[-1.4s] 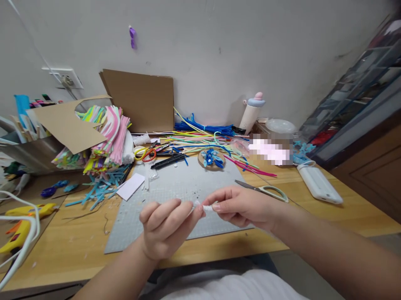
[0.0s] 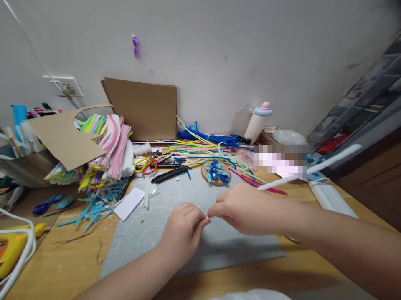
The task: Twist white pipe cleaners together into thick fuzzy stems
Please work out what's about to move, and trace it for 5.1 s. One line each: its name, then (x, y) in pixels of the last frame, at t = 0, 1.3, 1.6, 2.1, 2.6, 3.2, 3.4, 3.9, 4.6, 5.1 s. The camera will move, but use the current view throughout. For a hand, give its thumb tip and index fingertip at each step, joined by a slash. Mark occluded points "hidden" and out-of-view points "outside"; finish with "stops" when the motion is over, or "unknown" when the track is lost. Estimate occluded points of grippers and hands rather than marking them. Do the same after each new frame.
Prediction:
thick twisted white pipe cleaner stem: (285, 180) (169, 131) (170, 131) (170, 134) (170, 135) (170, 135) (170, 135) (170, 137) (172, 139) (173, 141)
bundle of dark blue pipe cleaners: (207, 137) (207, 137) (207, 137) (207, 137) (203, 137) (197, 147) (196, 147) (195, 145) (202, 147) (202, 147)
left hand: (206, 220)/(207, 225) (170, 189)/(169, 199) (170, 189)/(169, 199) (170, 190)/(169, 199) (171, 189)/(171, 200) stops
right hand: (225, 215)/(219, 220) (197, 160)/(191, 162) (199, 145)/(197, 145) (206, 148)/(200, 146) (208, 138)/(204, 134) (202, 155)/(195, 152) (202, 154)/(194, 151) (201, 149)/(197, 147) (209, 137)/(210, 135) (205, 142)/(206, 140)

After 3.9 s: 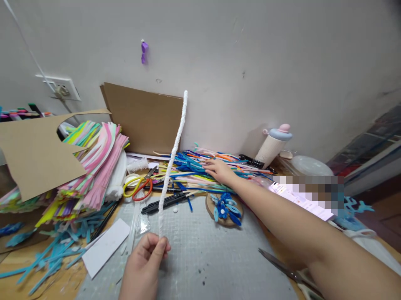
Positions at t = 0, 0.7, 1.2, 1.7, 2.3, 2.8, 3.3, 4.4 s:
thick twisted white pipe cleaner stem: (172, 158) (175, 161) (176, 163) (177, 164) (177, 164) (166, 151) (191, 164) (246, 229)
white pipe cleaner: hidden hidden hidden (217, 134) (240, 92) (203, 223) (219, 229) outside
white pipe cleaner: hidden hidden hidden hidden (237, 108) (238, 285) outside outside
bundle of dark blue pipe cleaners: (200, 166) (209, 170) stops
left hand: (167, 237)/(165, 250) (169, 237)/(166, 251) (170, 238)/(167, 251) (170, 239)/(167, 252) (170, 238)/(168, 252) (164, 237)/(161, 250) (179, 252)/(174, 264) outside
right hand: (207, 170)/(203, 167) (216, 157)/(217, 154) (211, 161)/(212, 159) (217, 139)/(219, 141) (231, 100)/(236, 103) (202, 227)/(205, 230) (227, 233)/(222, 233) outside

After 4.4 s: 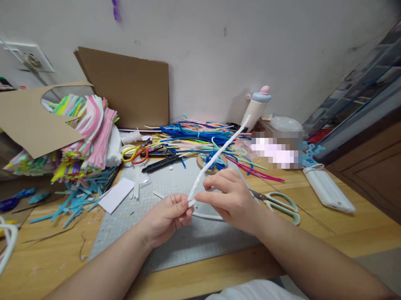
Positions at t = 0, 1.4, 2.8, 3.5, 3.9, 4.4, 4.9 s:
thick twisted white pipe cleaner stem: (219, 154) (256, 88) (252, 129) (290, 118) (286, 117) (277, 74) hidden
white pipe cleaner: (193, 203) (197, 195) (184, 295) (240, 269) (242, 273) (281, 278) (235, 217)
left hand: (192, 199)/(188, 212) (196, 209)/(190, 217) (190, 192)/(194, 188) (201, 189)/(200, 189) (201, 197)/(202, 196) (208, 203)/(201, 206) (231, 254)/(223, 251)
right hand: (208, 195)/(197, 199) (201, 198)/(198, 202) (196, 203)/(198, 200) (201, 187)/(200, 187) (200, 191)/(201, 194) (204, 199)/(202, 206) (229, 234)/(227, 241)

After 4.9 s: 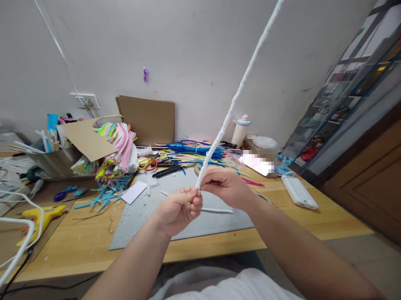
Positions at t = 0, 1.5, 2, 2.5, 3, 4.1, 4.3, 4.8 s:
thick twisted white pipe cleaner stem: (237, 97) (273, 166) (204, 205) (204, 208) (202, 211) (209, 208) (209, 206) (211, 216)
white pipe cleaner: (204, 179) (191, 175) (199, 155) (191, 156) (177, 164) (182, 163) (153, 198) (190, 194)
left hand: (200, 192)/(199, 196) (200, 198)/(198, 205) (199, 204)/(200, 208) (203, 204)/(196, 214) (205, 200)/(202, 206) (212, 203)/(208, 205) (209, 204)/(207, 208) (212, 205)/(207, 211)
right hand: (201, 187)/(200, 190) (208, 201)/(206, 199) (202, 203)/(204, 209) (203, 210)/(203, 214) (202, 215)/(204, 221) (210, 214)/(212, 224) (207, 205)/(209, 212) (214, 216)/(212, 225)

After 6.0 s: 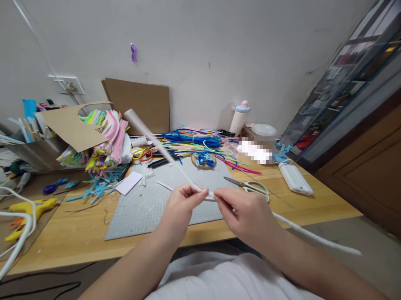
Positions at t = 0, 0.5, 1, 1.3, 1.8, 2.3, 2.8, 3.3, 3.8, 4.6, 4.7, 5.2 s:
thick twisted white pipe cleaner stem: (285, 221) (212, 190) (282, 211) (279, 228) (274, 212) (280, 235) (221, 208) (217, 207) (251, 226) (256, 202) (256, 204) (276, 202)
white pipe cleaner: (169, 158) (162, 207) (170, 184) (156, 204) (198, 181) (145, 216) (186, 203) (174, 202) (158, 188) (166, 188) (171, 187) (192, 183)
left hand: (211, 190)/(207, 195) (211, 195)/(205, 201) (212, 199)/(207, 201) (211, 197)/(206, 199) (212, 204)/(212, 209) (212, 199)/(208, 200) (211, 201)/(212, 207) (212, 205)/(207, 206) (207, 186)/(207, 188) (194, 182)/(197, 182) (195, 184)/(197, 186) (205, 202)/(204, 207)
right hand: (220, 201)/(214, 202) (218, 194)/(212, 196) (223, 212)/(218, 218) (222, 202)/(214, 201) (225, 219)/(216, 221) (224, 206)/(217, 204) (229, 217)/(220, 209) (223, 210)/(218, 214) (211, 193)/(208, 197) (203, 191)/(196, 189) (204, 194)/(197, 191) (217, 214)/(206, 214)

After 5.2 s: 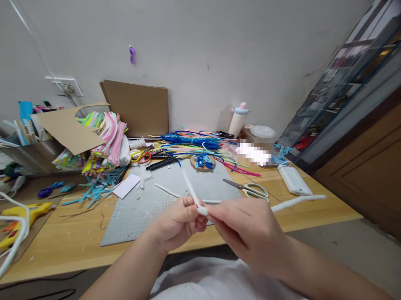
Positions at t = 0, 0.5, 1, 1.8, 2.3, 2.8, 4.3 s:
thick twisted white pipe cleaner stem: (277, 208) (293, 203) (297, 209) (284, 209) (261, 139) (232, 138) (218, 135)
white pipe cleaner: (191, 187) (199, 184) (190, 163) (219, 202) (185, 190) (185, 180) (183, 175)
left hand: (204, 207)/(203, 212) (203, 207)/(201, 211) (206, 200)/(204, 204) (210, 232)/(209, 231) (207, 213)/(204, 214) (204, 197)/(200, 203) (202, 189)/(199, 196)
right hand: (216, 220)/(205, 219) (218, 226)/(207, 222) (219, 216)/(215, 220) (225, 246)/(209, 233) (217, 210)/(212, 209) (207, 195)/(207, 197) (216, 144)/(208, 159)

